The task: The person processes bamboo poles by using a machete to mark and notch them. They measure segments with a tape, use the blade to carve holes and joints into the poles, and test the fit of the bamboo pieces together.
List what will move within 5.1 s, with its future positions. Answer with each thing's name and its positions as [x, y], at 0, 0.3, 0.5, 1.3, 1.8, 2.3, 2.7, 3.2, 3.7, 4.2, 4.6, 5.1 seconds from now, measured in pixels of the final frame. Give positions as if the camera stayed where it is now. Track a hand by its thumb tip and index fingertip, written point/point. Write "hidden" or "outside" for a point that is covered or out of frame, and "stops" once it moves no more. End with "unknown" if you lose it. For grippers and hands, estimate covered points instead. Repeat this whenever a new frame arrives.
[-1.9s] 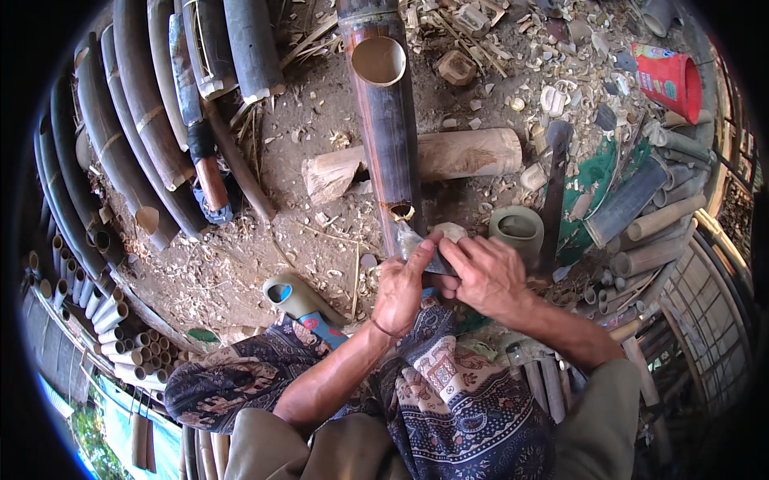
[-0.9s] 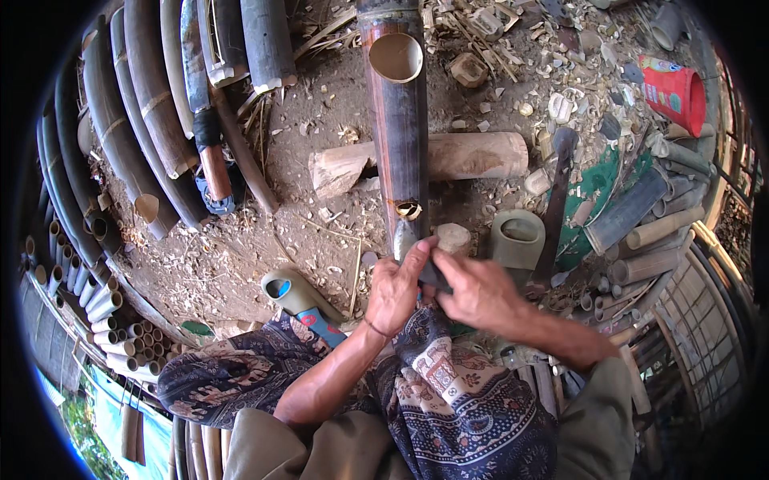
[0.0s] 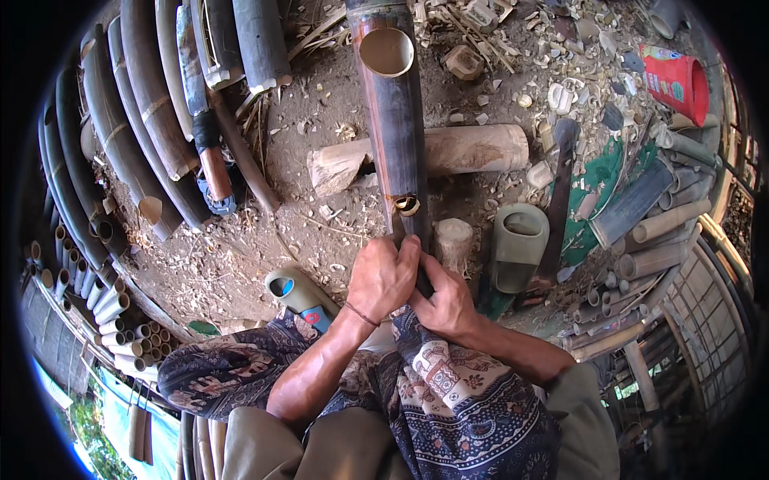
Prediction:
short carving knife with dark handle: [411, 262] [458, 244] [443, 231] [452, 231] [352, 266] [415, 226] [344, 261] [421, 268] [350, 270] [416, 268] [370, 257] [304, 169]
left hand: [417, 240]/[401, 258] [449, 245]/[447, 241] [435, 217]/[459, 228] [454, 316]/[429, 250] [330, 292]/[320, 269] [345, 240]/[334, 237] [308, 259]/[303, 253] [425, 313]/[403, 284] [309, 279]/[317, 267] [412, 308]/[397, 275] [364, 281]/[352, 276] [360, 228]/[352, 226]
right hand: [406, 287]/[414, 248] [448, 260]/[451, 234] [459, 247]/[466, 234] [445, 240]/[453, 236] [358, 242]/[345, 257] [430, 222]/[405, 217] [388, 247]/[364, 243] [416, 254]/[414, 256] [387, 257]/[363, 253] [410, 254]/[409, 253] [358, 263]/[363, 260] [422, 215]/[389, 207]

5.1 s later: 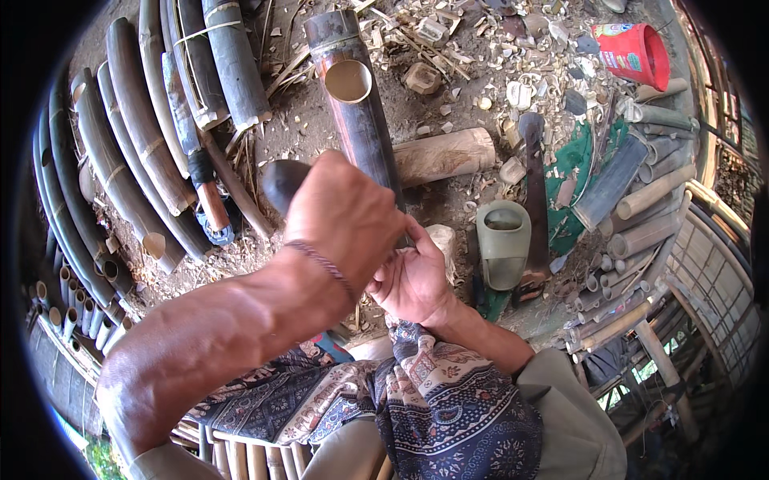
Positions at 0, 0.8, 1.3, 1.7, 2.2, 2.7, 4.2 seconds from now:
short carving knife with dark handle: [294, 190] [441, 267] [464, 226] [427, 258] [471, 242] [560, 118] [564, 138]
machete with wooden handle: [193, 149] [193, 149] [193, 149] [193, 149] [193, 149] [173, 140] [132, 177]
long thin brown bamboo pole: [220, 158] [220, 158] [220, 158] [220, 158] [220, 158] [220, 158] [207, 96]
left hand: [347, 236]/[340, 236] [444, 315]/[427, 287] [423, 227]/[454, 235] [416, 242]/[428, 269] [347, 225]/[347, 232] [219, 192]/[208, 193] [348, 239]/[336, 178]
right hand: [404, 222]/[373, 217] [419, 282]/[426, 261] [457, 239]/[453, 223] [427, 272]/[417, 242] [460, 241]/[459, 216] [562, 144]/[582, 119] [480, 285]/[492, 268]

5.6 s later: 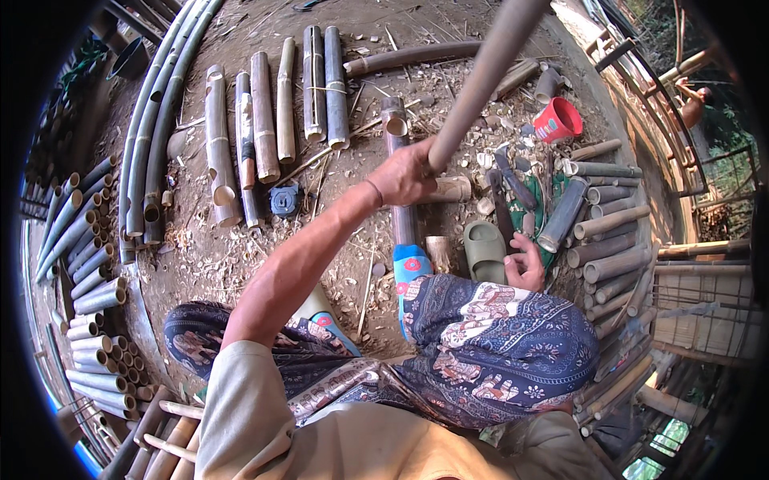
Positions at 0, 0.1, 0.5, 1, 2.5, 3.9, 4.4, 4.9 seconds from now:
dark bamboo tube with carved holes: [402, 206] [402, 206] [402, 206] [402, 206] [351, 193] [428, 183] [447, 194] [492, 181]
long thin brown bamboo pole: [463, 114] [475, 121] [424, 69] [276, 153] [303, 138] [303, 138] [301, 119] [297, 74]
pale notched bamboo piece: [435, 190] [435, 190] [435, 190] [435, 190] [411, 183] [464, 143] stops
blue-grey bamboo segment: [336, 88] [336, 88] [336, 88] [336, 88] [336, 88] [334, 159] [366, 190] [350, 191]
left hand: [435, 182]/[450, 157] [430, 195]/[442, 169] [427, 83]/[414, 73] [284, 184]/[261, 164] [368, 246]/[358, 235] [343, 208]/[337, 214] [285, 193]/[295, 201] [347, 232]/[329, 212]
right hand: [507, 259]/[518, 234] [511, 248]/[522, 222] [506, 253]/[517, 232] [469, 301]/[479, 287] [421, 204]/[425, 169] [414, 237]/[417, 222] [429, 246]/[434, 230] [448, 248]/[457, 232]

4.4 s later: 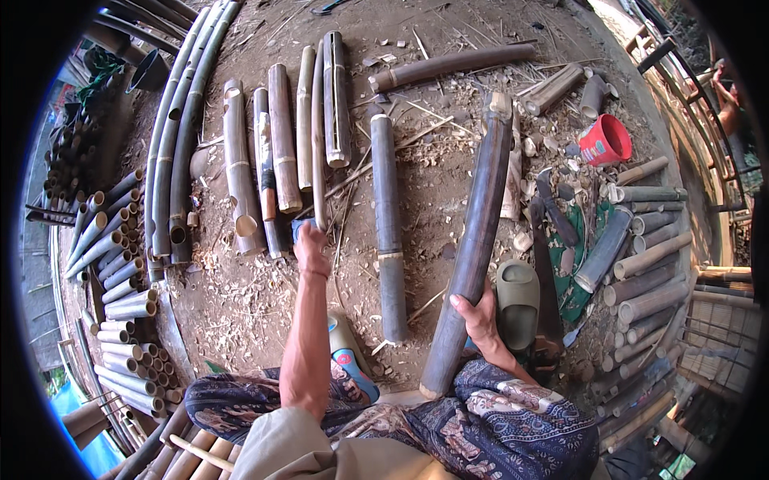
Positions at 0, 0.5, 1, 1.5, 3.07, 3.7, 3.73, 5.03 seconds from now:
dark bamboo tube with carved holes: [478, 240] [533, 223] [434, 230] [383, 255] [390, 248] [386, 215] stops
long thin brown bamboo pole: [318, 138] [313, 85] [313, 85] [313, 85] [313, 85] [313, 85] [313, 85] [314, 147]
blue-grey bamboo segment: [388, 230] [371, 228] [382, 238] [396, 237] [411, 248] [374, 253] stops
left hand: [304, 221]/[316, 227] [370, 266]/[351, 243] [350, 261]/[358, 226] [380, 263]/[356, 248] [416, 263]/[377, 259] [316, 208]/[292, 212] [304, 207]/[280, 210] [311, 197]/[312, 193]
right hand: [454, 298]/[462, 276] [474, 300]/[487, 277] [414, 287]/[446, 257] [408, 288]/[428, 260] [489, 255]/[492, 225] [481, 303]/[488, 272] [472, 298]/[477, 267] [411, 249]/[426, 223]

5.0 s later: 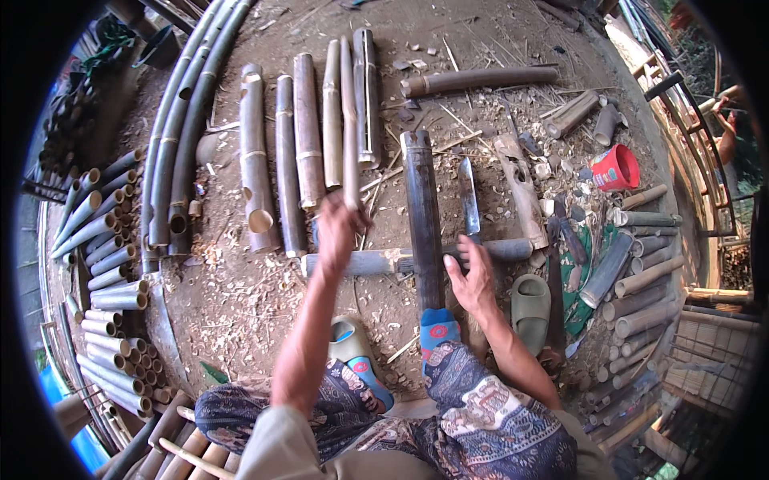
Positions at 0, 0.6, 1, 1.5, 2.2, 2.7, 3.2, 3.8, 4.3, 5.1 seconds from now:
machete with wooden handle: [472, 222] [472, 222] [473, 223] [522, 252] [556, 248] [492, 263] [625, 270] [638, 194] [458, 223] [365, 254]
long thin brown bamboo pole: [351, 150] [319, 203] [320, 196] [246, 305] [325, 355] [354, 361] [330, 153] [349, 120] [349, 162] [349, 162]
thick wooden log mallet: [477, 336] [477, 336] [477, 336] [477, 336] [477, 336] [477, 336] [477, 336] [477, 336] [477, 336] [558, 295]
left hand: [349, 202]/[348, 197] [341, 222]/[345, 219] [386, 270]/[370, 251] [348, 284]/[347, 297] [344, 331]/[351, 329] [359, 343]/[372, 351] [363, 160]/[358, 174] [371, 202]/[370, 195] [478, 265]/[473, 255] [355, 262]/[321, 260]
right hand: [444, 261]/[459, 236] [399, 334]/[402, 298] [471, 252]/[489, 228] [512, 285]/[525, 256] [542, 280]/[540, 260] [511, 267]/[512, 260] [622, 286]/[626, 266] [645, 204]/[647, 198] [481, 321]/[529, 284] [544, 349]/[555, 304]

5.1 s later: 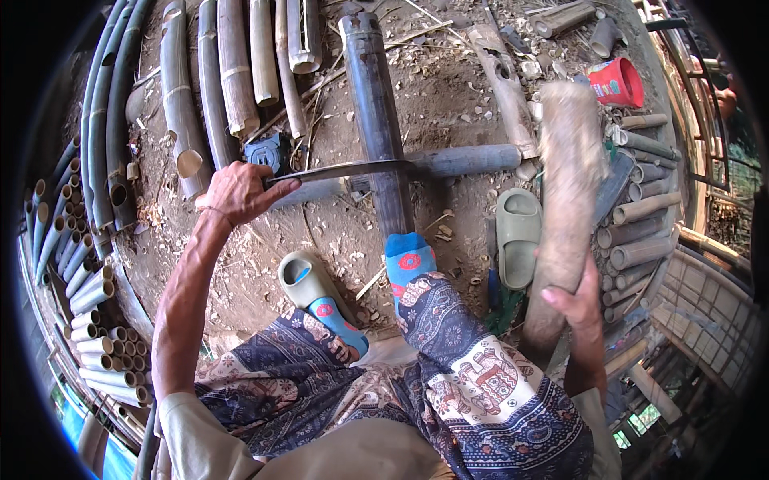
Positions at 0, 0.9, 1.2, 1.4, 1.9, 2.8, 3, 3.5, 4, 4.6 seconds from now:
machete with wooden handle: [312, 173] [313, 177] [315, 174] [316, 174] [275, 199] [317, 218] [314, 211] [321, 201] [319, 198] [299, 134]
thick wooden log mallet: [565, 222] [503, 136] [463, 142] [448, 179] [581, 166] [496, 159] [437, 278] [459, 216] [458, 255] [488, 212]
left hand: [298, 186]/[261, 190] [295, 191]/[255, 200] [296, 190]/[263, 192] [300, 191]/[264, 195] [289, 203]/[268, 201] [286, 237]/[279, 227] [277, 229]/[272, 219] [283, 218]/[277, 211] [284, 214]/[276, 203] [279, 155]/[251, 177]
right hand: [546, 291]/[557, 231] [479, 193]/[511, 107] [482, 203]/[494, 125] [476, 223]/[490, 145] [546, 226]/[571, 169] [499, 238]/[529, 157] [469, 240]/[449, 221] [482, 226]/[456, 201] [488, 228]/[469, 204] [509, 278]/[524, 215]

